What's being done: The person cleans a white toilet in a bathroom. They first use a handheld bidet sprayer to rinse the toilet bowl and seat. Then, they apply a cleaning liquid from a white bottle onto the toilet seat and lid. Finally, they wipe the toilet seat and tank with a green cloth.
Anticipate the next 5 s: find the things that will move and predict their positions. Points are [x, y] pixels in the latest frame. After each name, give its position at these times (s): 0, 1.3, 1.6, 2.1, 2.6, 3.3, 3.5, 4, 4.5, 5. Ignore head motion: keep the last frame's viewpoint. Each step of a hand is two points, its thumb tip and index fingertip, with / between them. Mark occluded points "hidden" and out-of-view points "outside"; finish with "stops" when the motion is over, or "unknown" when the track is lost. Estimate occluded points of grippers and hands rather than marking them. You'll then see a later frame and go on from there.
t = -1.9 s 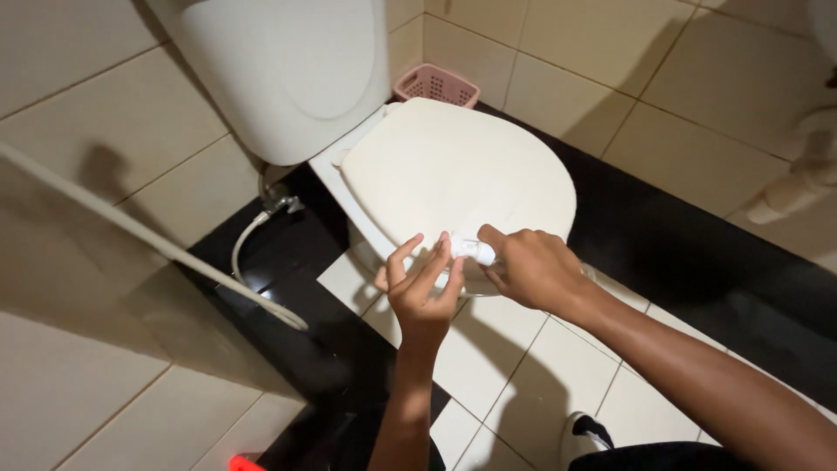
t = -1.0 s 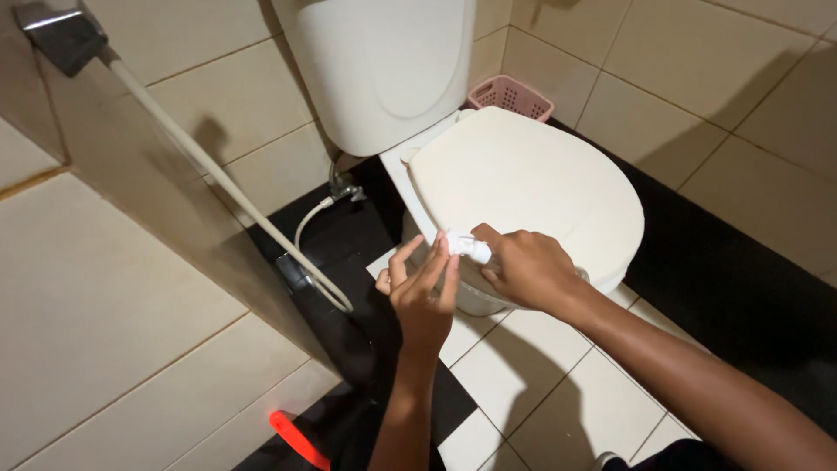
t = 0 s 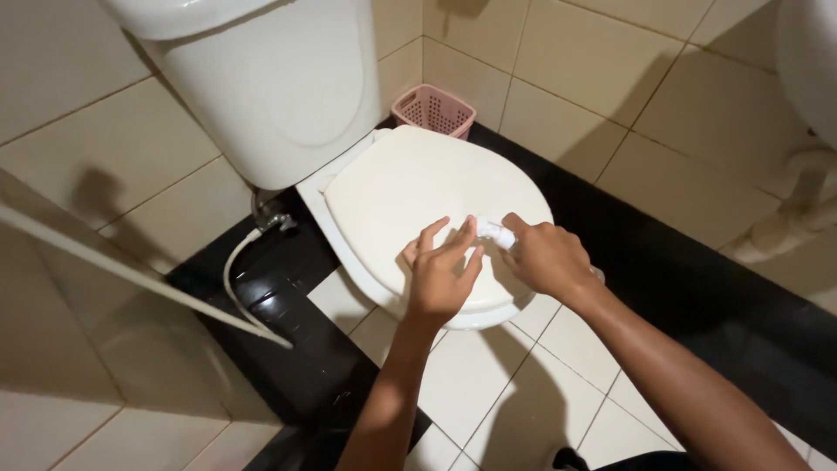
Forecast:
clear spray bottle with white trigger: [505, 239] outside hidden hidden hidden outside outside outside outside outside
left hand: [482, 255]/[475, 221] outside unknown
right hand: [501, 253]/[507, 230] outside unknown

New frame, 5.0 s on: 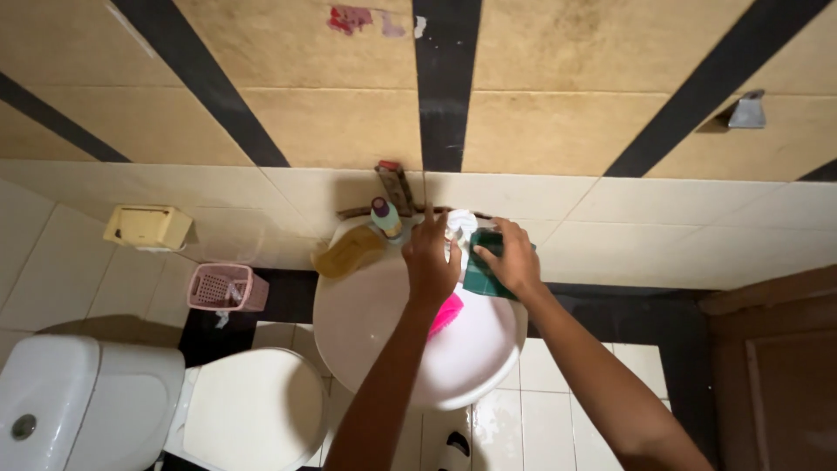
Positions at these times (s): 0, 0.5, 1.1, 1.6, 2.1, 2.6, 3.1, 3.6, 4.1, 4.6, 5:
green checked cloth: [492, 266] [492, 266] [500, 260] [513, 270] [506, 362] outside outside outside outside outside outside
left hand: [454, 244]/[445, 212] [496, 314]/[496, 284] [488, 287]/[491, 270] [493, 297]/[499, 282] [489, 355]/[498, 336] [394, 456]/[388, 432] outside outside [141, 461]/[125, 447] [119, 449]/[112, 441] [55, 460]/[51, 448]
right hand: [478, 250]/[494, 222] [512, 310]/[515, 271] [503, 301]/[502, 269] [514, 304]/[512, 283] [523, 371]/[518, 342] [439, 449]/[418, 422] outside [199, 464]/[168, 446] [180, 422]/[144, 415] [165, 412]/[124, 408] [99, 422]/[73, 416]

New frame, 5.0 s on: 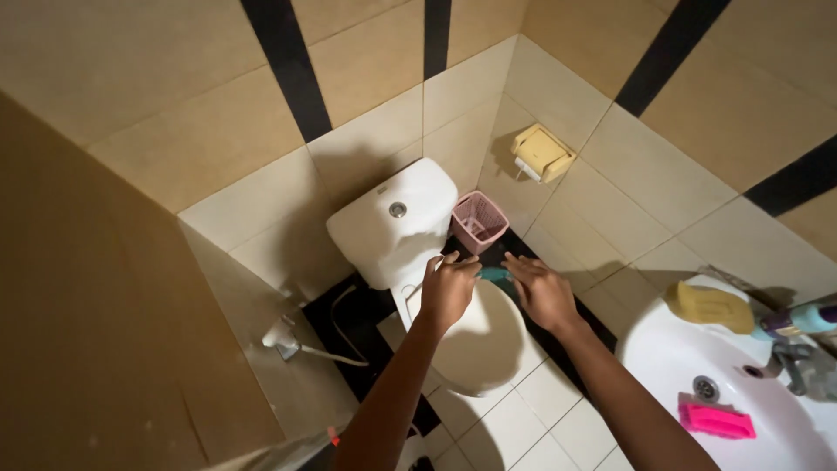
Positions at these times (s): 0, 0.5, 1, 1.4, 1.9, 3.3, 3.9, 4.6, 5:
green checked cloth: [493, 273] [465, 268] [456, 262] [473, 272] [496, 288] [474, 336] [474, 336] [471, 334] [466, 323]
left hand: [473, 278]/[476, 269] [440, 274]/[448, 267] [440, 274]/[445, 261] [457, 286]/[464, 268] [478, 303]/[486, 282] [460, 353]/[464, 345] [463, 359]/[464, 347] [467, 348]/[468, 333] [466, 336]/[461, 320]
right hand: [516, 280]/[505, 263] [486, 273]/[474, 255] [476, 267]/[466, 257] [492, 276]/[484, 268] [515, 292]/[507, 282] [485, 359]/[482, 349] [483, 359]/[481, 350] [472, 352]/[480, 336] [469, 333]/[475, 318]

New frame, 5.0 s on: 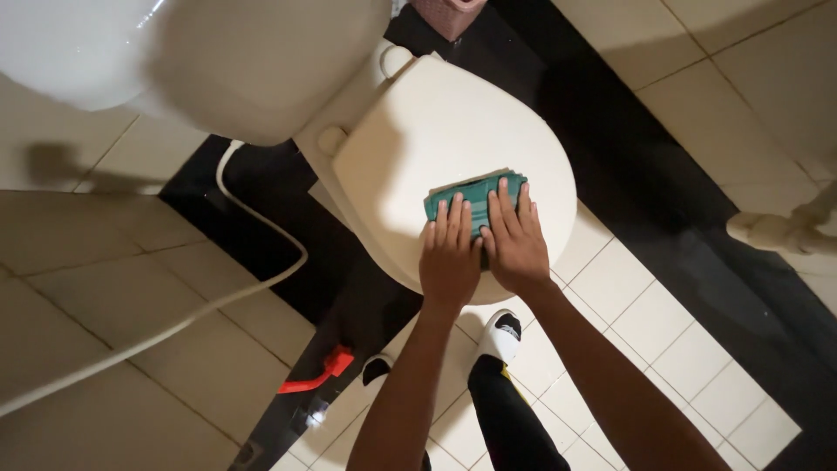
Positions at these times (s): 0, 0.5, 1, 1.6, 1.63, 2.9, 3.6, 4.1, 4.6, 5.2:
green checked cloth: [476, 208] [445, 151] [423, 101] [434, 133] [435, 136] [460, 200] [676, 227] hidden hidden hidden
left hand: [480, 238]/[464, 203] [450, 177]/[430, 143] [435, 130]/[409, 91] [444, 160]/[419, 123] [445, 164]/[421, 128] [457, 252]/[446, 205] [598, 310]/[631, 191] unknown
right hand: [484, 229]/[495, 193] [456, 169]/[462, 132] [437, 118]/[439, 81] [446, 151]/[450, 113] [447, 154]/[451, 117] [497, 244]/[481, 219] [824, 323]/outside unknown

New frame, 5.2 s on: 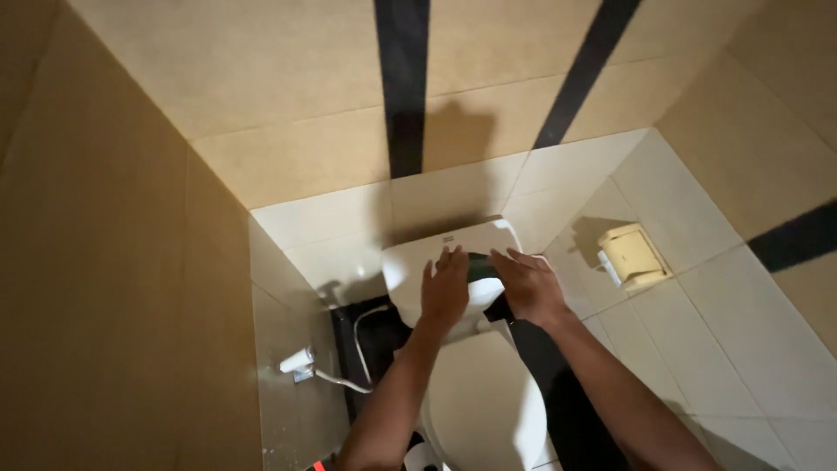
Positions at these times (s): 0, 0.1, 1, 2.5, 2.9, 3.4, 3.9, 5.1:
green checked cloth: [480, 267] [472, 261] [437, 266] [434, 234] [431, 230] [428, 233] [428, 245] [413, 265]
left hand: [459, 276]/[463, 254] [452, 273]/[454, 251] [453, 291]/[437, 274] [441, 242]/[420, 237] [440, 236]/[417, 232] [438, 237]/[417, 235] [435, 253]/[415, 244] [421, 270]/[400, 272]
right hand: [505, 283]/[491, 260] [499, 269]/[485, 248] [469, 269]/[455, 264] [445, 235]/[432, 218] [442, 233]/[427, 215] [439, 235]/[425, 219] [437, 248]/[425, 229] [420, 262]/[407, 254]

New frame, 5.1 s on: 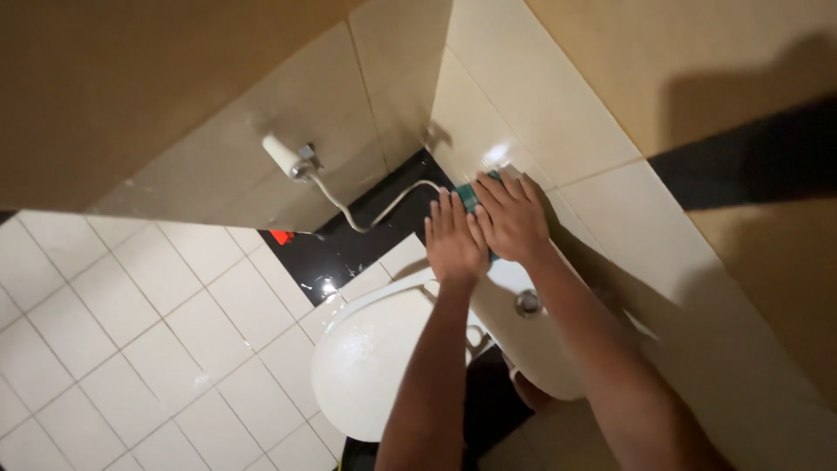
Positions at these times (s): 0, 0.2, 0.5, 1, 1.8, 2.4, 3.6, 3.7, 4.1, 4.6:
green checked cloth: [471, 201] [468, 205] [461, 221] [465, 228] [461, 220] [483, 250] [552, 329] [535, 317] [471, 267] [428, 245]
left hand: [471, 216]/[453, 194] [468, 223]/[450, 198] [469, 241]/[449, 213] [471, 247]/[453, 219] [466, 237]/[445, 213] [490, 271]/[470, 241] [555, 353]/[538, 314] [541, 341]/[521, 305] [475, 286]/[457, 255] [434, 261]/[414, 236]
right hand: [479, 208]/[477, 183] [476, 218]/[473, 189] [474, 235]/[472, 203] [476, 242]/[474, 210] [471, 228]/[465, 204] [494, 267]/[496, 234] [560, 354]/[568, 319] [545, 341]/[550, 306] [481, 286]/[482, 253] [437, 261]/[436, 233]

